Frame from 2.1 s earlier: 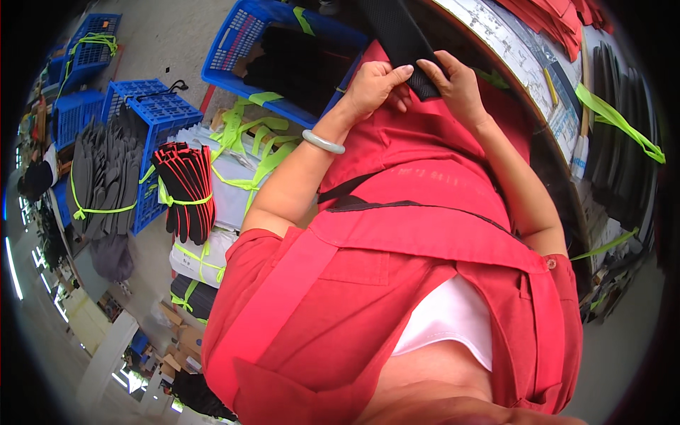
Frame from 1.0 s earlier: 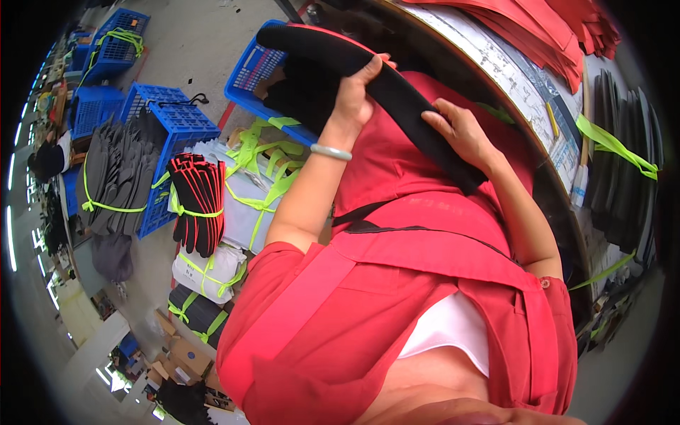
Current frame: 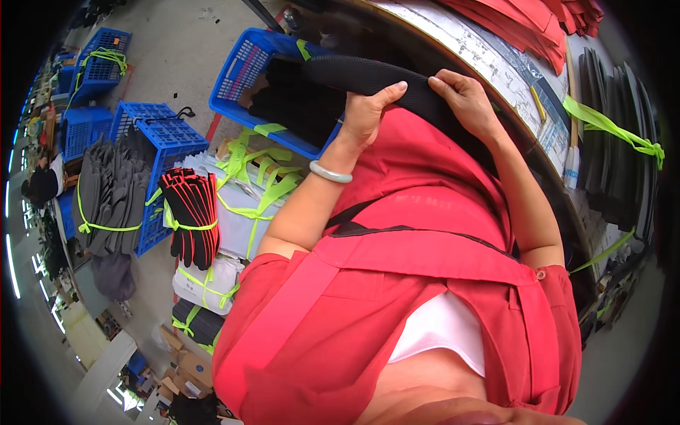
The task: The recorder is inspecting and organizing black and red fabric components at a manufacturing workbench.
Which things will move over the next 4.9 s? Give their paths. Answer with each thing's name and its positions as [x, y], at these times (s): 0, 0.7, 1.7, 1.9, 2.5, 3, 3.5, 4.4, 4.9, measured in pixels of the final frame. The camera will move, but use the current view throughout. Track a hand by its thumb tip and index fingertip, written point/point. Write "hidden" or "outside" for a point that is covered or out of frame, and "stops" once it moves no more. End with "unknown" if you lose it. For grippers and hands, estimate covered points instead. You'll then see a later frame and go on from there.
black and red padded strap: [420, 96] [445, 128] [459, 148] [463, 149] [460, 149] [466, 154] [383, 91] [407, 95] [402, 103]
yellow-handled awl: [538, 103] [538, 103] [538, 103] [538, 103] [538, 103] [538, 103] [538, 103] [488, 86] [471, 93]
left hand: [406, 87]/[401, 73] [413, 96]/[412, 83] [408, 95]/[412, 93] [409, 98]/[415, 101] [405, 96]/[412, 101] [383, 82]/[402, 86] [239, 13]/outside [444, 85]/[447, 80] [437, 96]/[441, 90]
right hand: [430, 80]/[435, 86] [416, 79]/[422, 85] [407, 83]/[411, 87] [408, 86]/[408, 92] [398, 79]/[401, 91] [413, 83]/[407, 98] [480, 74]/[478, 71] [471, 95]/[463, 88] [460, 106]/[454, 101]

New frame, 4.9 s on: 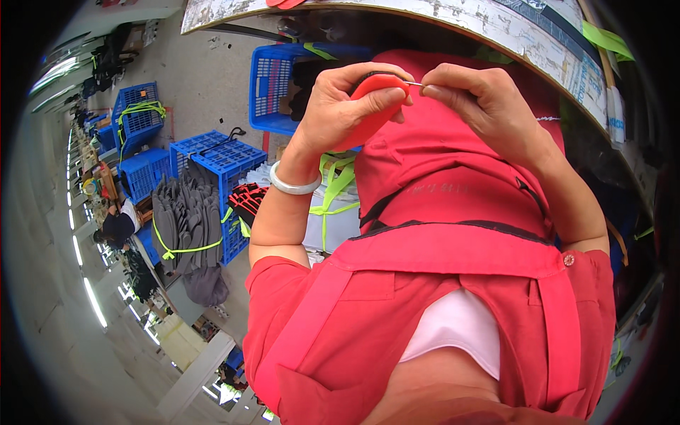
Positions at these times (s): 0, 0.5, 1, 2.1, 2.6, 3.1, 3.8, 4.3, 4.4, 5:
black and red padded strap: [368, 115] [369, 118] [389, 114] [366, 136] [368, 133] [375, 139] [337, 106] [319, 81] [317, 76] [326, 80]
yellow-handled awl: [423, 85] [412, 84] [419, 96] [406, 107] [500, 66] [556, 50] stops
left hand: [401, 93]/[409, 82] [398, 86]/[405, 76] [412, 108]/[418, 98] [395, 114]/[402, 103] [408, 110]/[413, 74] [421, 118]/[417, 109] [402, 97]/[397, 93] [399, 90]/[390, 84] [402, 92]/[395, 85] [397, 90]/[390, 83]
right hand: [431, 95]/[428, 89] [422, 85]/[409, 103] [431, 100]/[432, 95] [411, 106]/[411, 111] [508, 32]/[511, 25] [430, 87]/[429, 84] [443, 59]/[444, 65] [419, 81]/[426, 93] [410, 83]/[418, 92] [406, 90]/[415, 90]

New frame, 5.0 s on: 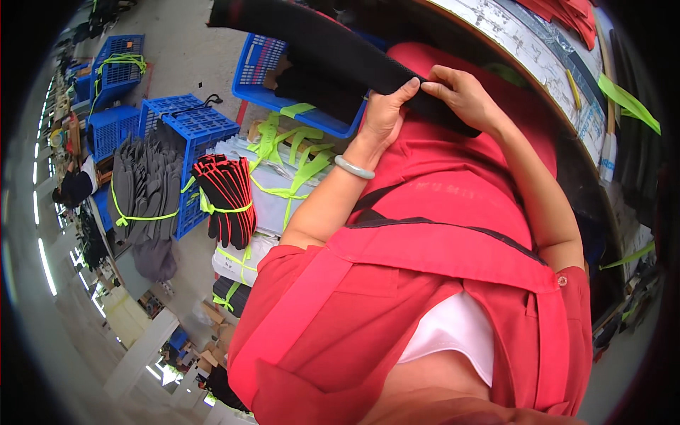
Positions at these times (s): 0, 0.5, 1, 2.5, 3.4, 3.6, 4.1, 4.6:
black and red padded strap: [345, 53] [372, 80] [425, 63] [329, 40] [349, 71] [350, 70] [350, 62] [350, 54]
left hand: [417, 83]/[410, 74] [341, 47]/[335, 42] [341, 91]/[341, 75] [386, 48]/[406, 49] [265, 59]/[272, 58] [270, 56]/[277, 52] [384, 63]/[391, 58] [410, 88]/[412, 82]
right hand: [426, 84]/[432, 88] [446, 106]/[457, 108] [518, 28]/[524, 24] [418, 74]/[409, 70] [426, 85]/[418, 72] [431, 88]/[424, 75] [431, 83]/[431, 91] [415, 80]/[422, 79]

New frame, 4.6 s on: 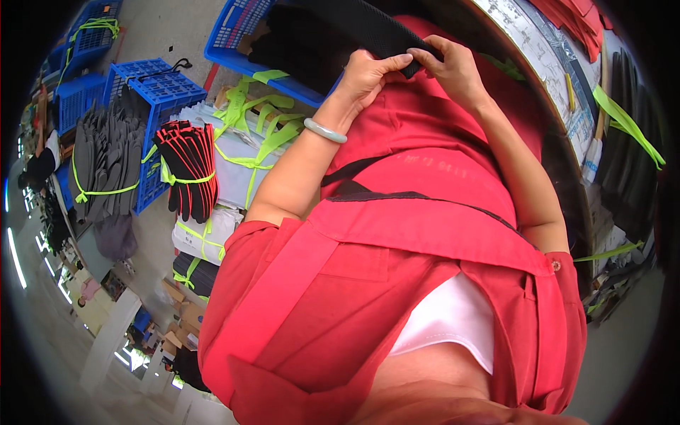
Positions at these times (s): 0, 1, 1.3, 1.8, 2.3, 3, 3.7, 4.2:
black and red padded strap: [345, 16] [339, 14] [333, 13] [326, 19] [335, 33] [350, 17] [349, 6] [338, 4]
left hand: [406, 58]/[408, 53] [384, 36]/[396, 37] [386, 32]/[397, 31] [361, 22]/[378, 22] [244, 20]/[252, 18] [403, 46]/[406, 41] [410, 67]/[410, 50] [429, 113]/[427, 114]
right hand: [412, 51]/[418, 52] [433, 32]/[425, 33] [415, 53]/[411, 49] [425, 58]/[419, 59] [435, 64]/[428, 60] [436, 62]/[431, 66] [404, 45]/[411, 49] [431, 47]/[433, 43]

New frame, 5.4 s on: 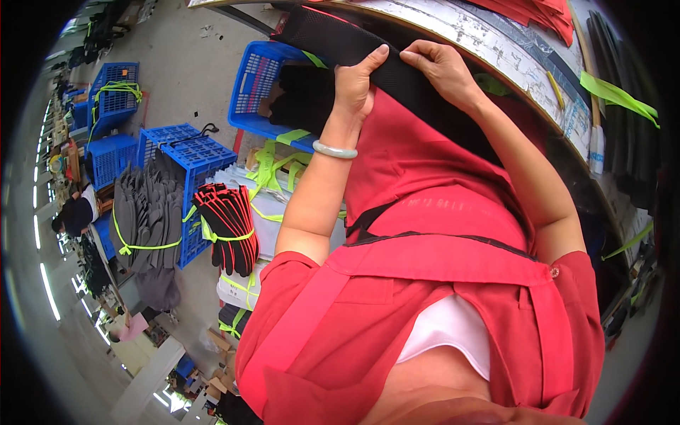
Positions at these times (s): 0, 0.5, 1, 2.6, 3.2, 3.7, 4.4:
black and red padded strap: [402, 83] [417, 96] [434, 128] [378, 19] [355, 12] [337, 14] [306, 111]
left hand: [390, 50]/[381, 41] [396, 70]/[391, 60] [387, 75]/[389, 70] [407, 78]/[416, 80] outside outside [339, 134]/[340, 137]
right hand: [402, 55]/[404, 60] [413, 67]/[418, 69] [400, 75]/[402, 76] [412, 71]/[414, 76] [393, 38]/[388, 47] [395, 54]/[396, 66] [382, 94]/[379, 95]

